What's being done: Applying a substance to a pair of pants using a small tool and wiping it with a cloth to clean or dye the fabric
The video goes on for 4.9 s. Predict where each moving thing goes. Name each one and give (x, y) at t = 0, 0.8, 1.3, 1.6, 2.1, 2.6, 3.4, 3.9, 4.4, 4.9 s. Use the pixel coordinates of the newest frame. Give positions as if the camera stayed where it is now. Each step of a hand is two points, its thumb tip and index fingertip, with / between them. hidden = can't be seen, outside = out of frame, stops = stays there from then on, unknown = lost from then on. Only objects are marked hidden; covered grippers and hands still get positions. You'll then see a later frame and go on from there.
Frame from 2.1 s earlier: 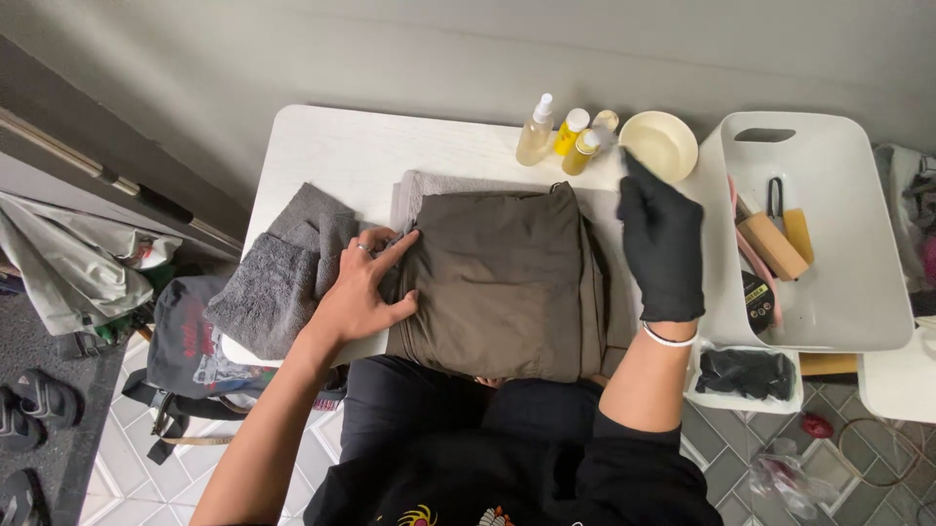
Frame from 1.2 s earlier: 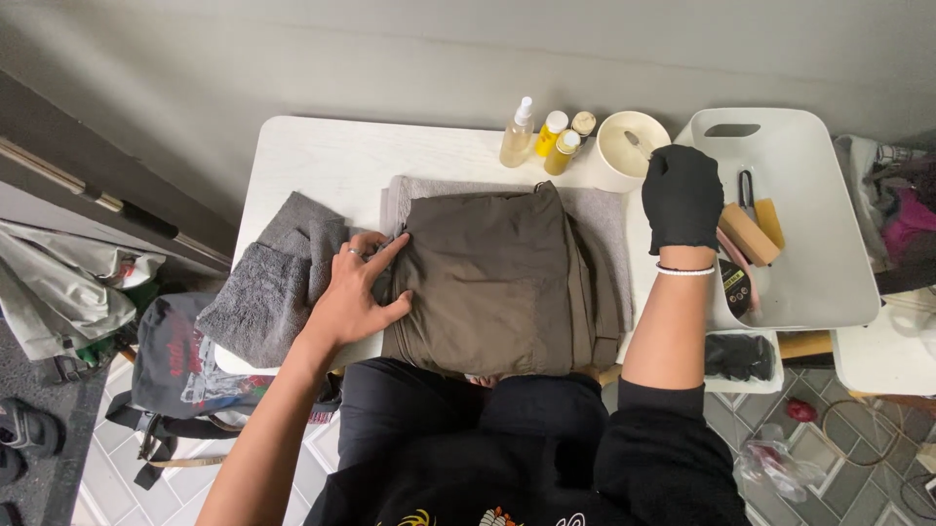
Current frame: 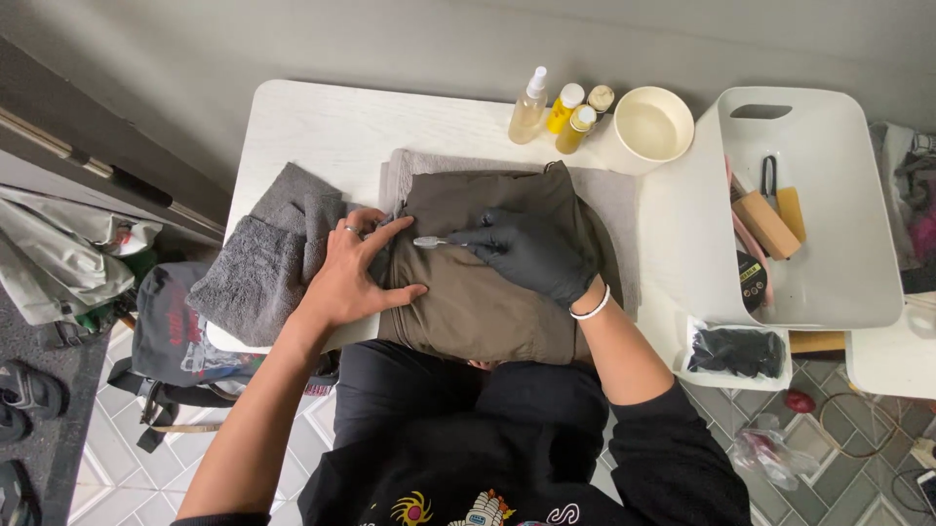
small toothbrush: (450, 241) (462, 255) (472, 259) (473, 259) (480, 259) (481, 260) (489, 255) (488, 267) (497, 251) (480, 264)
right hand: (469, 242)/(452, 236) (477, 255)/(460, 258) (485, 257)/(468, 259) (491, 260)/(474, 260) (493, 256)/(480, 258) (493, 260)/(484, 262) (497, 254)/(487, 252) (500, 270)/(489, 261) (508, 246)/(495, 240) (491, 263)/(477, 258)

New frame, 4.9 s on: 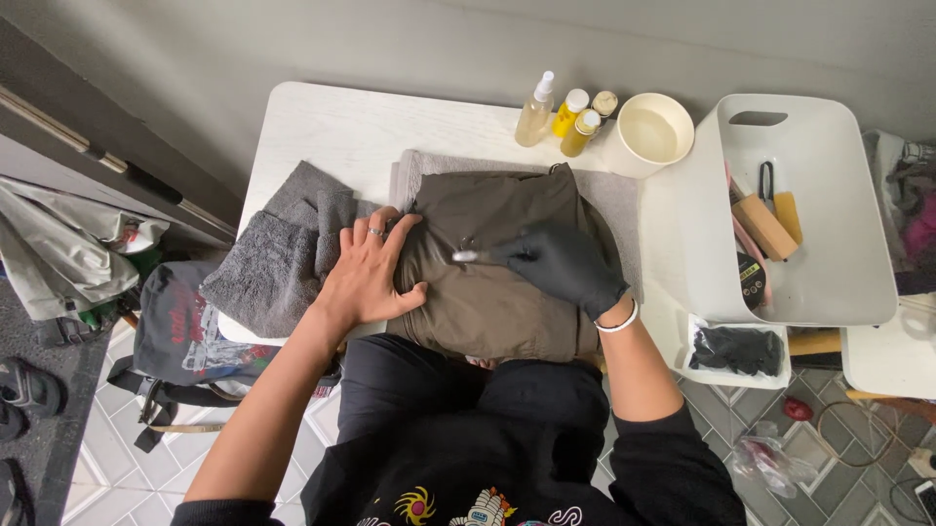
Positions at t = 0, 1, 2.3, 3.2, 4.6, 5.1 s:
small toothbrush: (488, 256) (458, 225) (434, 244) (456, 236) (509, 197) (532, 193)
dark gray fluffy cloth: (281, 251) (281, 251) (281, 251) (281, 251) (284, 254) (353, 250)
left hand: (420, 297)/(416, 218) (417, 299)/(414, 214) (418, 297)/(413, 208) (429, 285)/(414, 211) (382, 226)/(377, 216) (500, 271)/(498, 242)
right hand: (499, 255)/(485, 251) (473, 229)/(465, 233) (448, 244)/(436, 243) (465, 234)/(484, 254) (520, 201)/(517, 182) (536, 192)/(542, 176)

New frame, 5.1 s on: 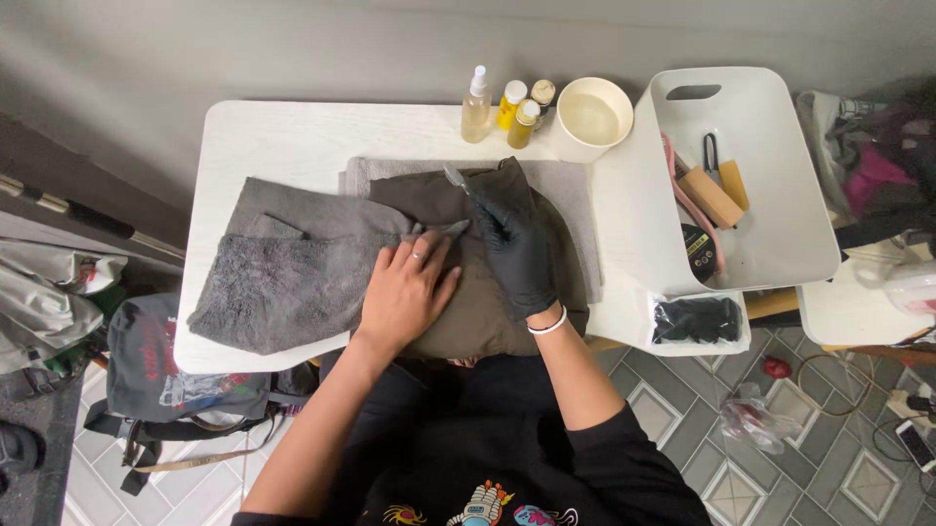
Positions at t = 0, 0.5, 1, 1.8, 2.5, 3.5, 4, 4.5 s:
small toothbrush: (467, 190) (461, 190) (459, 192) (460, 193) (464, 251) (467, 254) (470, 249) (477, 242)
dark gray fluffy cloth: (300, 267) (294, 265) (258, 271) (261, 272) stops
left hand: (454, 270)/(449, 241) (440, 297)/(436, 250) (365, 257)/(325, 238) (399, 265)/(355, 241) (460, 305)/(438, 225) (461, 308)/(438, 220) (459, 309)/(437, 219) (458, 311)/(450, 220)
right hand: (470, 188)/(474, 172) (466, 193)/(470, 170) (467, 210)/(467, 188) (469, 213)/(464, 187) (483, 252)/(456, 238) (478, 252)/(474, 268) (483, 249)/(468, 257) (487, 244)/(495, 263)

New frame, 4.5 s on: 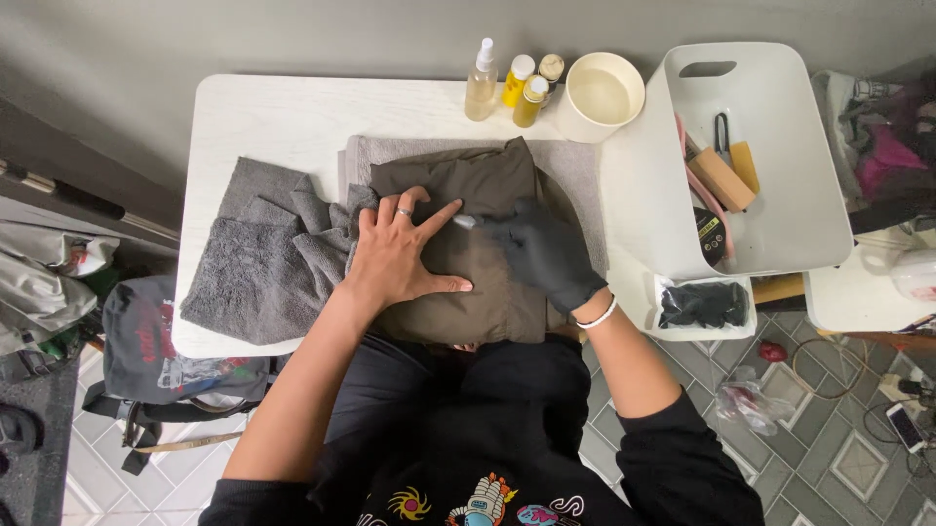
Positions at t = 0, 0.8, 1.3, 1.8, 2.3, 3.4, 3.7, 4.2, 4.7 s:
small toothbrush: (484, 225) (499, 235) (506, 218) (512, 231) (513, 188) (500, 194) (511, 205) (500, 197) (500, 197)
dark gray fluffy cloth: (265, 254) (265, 254) (265, 254) (265, 254) (264, 257) (311, 246) (307, 247) (321, 246) (316, 247)
left hand: (463, 296)/(455, 202) (467, 296)/(454, 199) (465, 297)/(453, 199) (463, 295)/(453, 200) (402, 231)/(359, 181) (459, 242)/(455, 210) (452, 247)/(454, 219) (475, 250)/(483, 224) (478, 255)/(488, 227)
right hand: (494, 228)/(502, 247) (505, 232)/(494, 235) (516, 222)/(505, 224) (524, 236)/(513, 232) (522, 190)/(517, 164) (508, 202)/(509, 179) (516, 216)/(525, 195) (510, 211)/(516, 175) (514, 216)/(517, 179)

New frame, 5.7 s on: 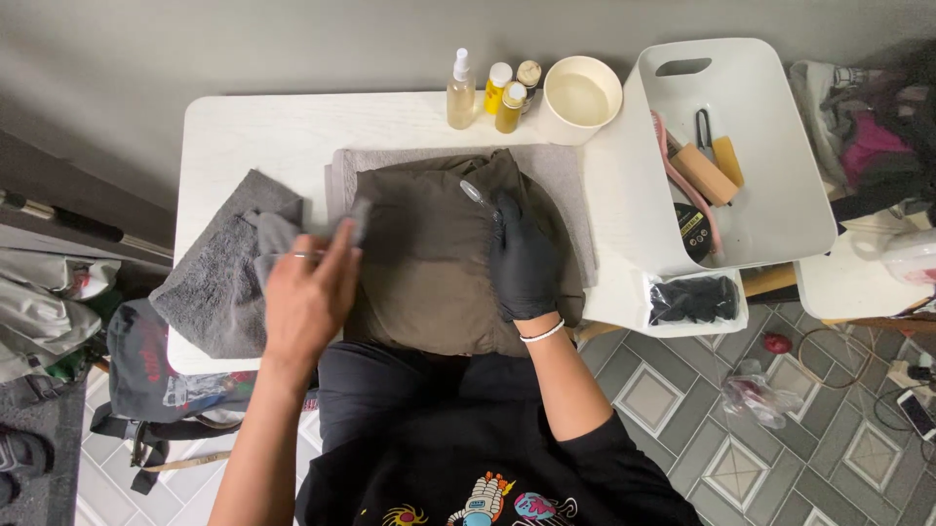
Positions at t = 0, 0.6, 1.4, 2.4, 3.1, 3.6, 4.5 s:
small toothbrush: (486, 203) (491, 200) (467, 204) (580, 113) (581, 112) (591, 107) (600, 98)
left hand: (354, 250)/(352, 223) (327, 241)/(273, 215) (430, 310)/(388, 257) (377, 312)/(360, 285) (378, 314)/(357, 288) (374, 315)/(351, 293) (370, 311)/(347, 289)
right hand: (500, 215)/(501, 187) (480, 207)/(503, 174) (461, 233)/(483, 197) (592, 106)/(588, 92) (591, 125)/(589, 108) (600, 128)/(600, 108) (609, 126)/(606, 118)

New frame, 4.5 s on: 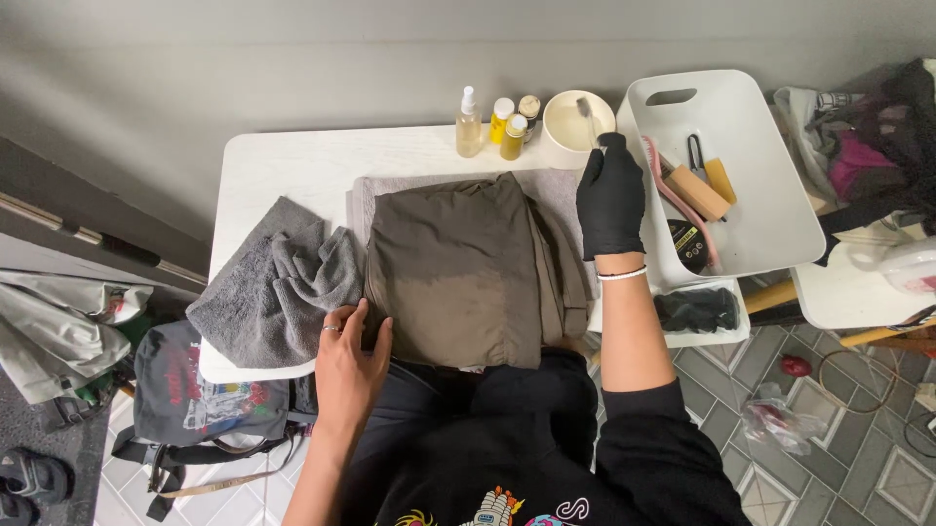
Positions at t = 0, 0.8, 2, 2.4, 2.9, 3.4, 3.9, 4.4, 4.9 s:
small toothbrush: (592, 126) (402, 278) (410, 283) (404, 285) (407, 296) (405, 298) (403, 301) (401, 298) (404, 292)
right hand: (602, 150)/(599, 143) (421, 281)/(407, 268) (435, 282)/(412, 271) (434, 285)/(408, 277) (432, 294)/(414, 288) (430, 296)/(415, 290) (428, 302)/(410, 293) (424, 297)/(409, 291) (430, 290)/(415, 288)

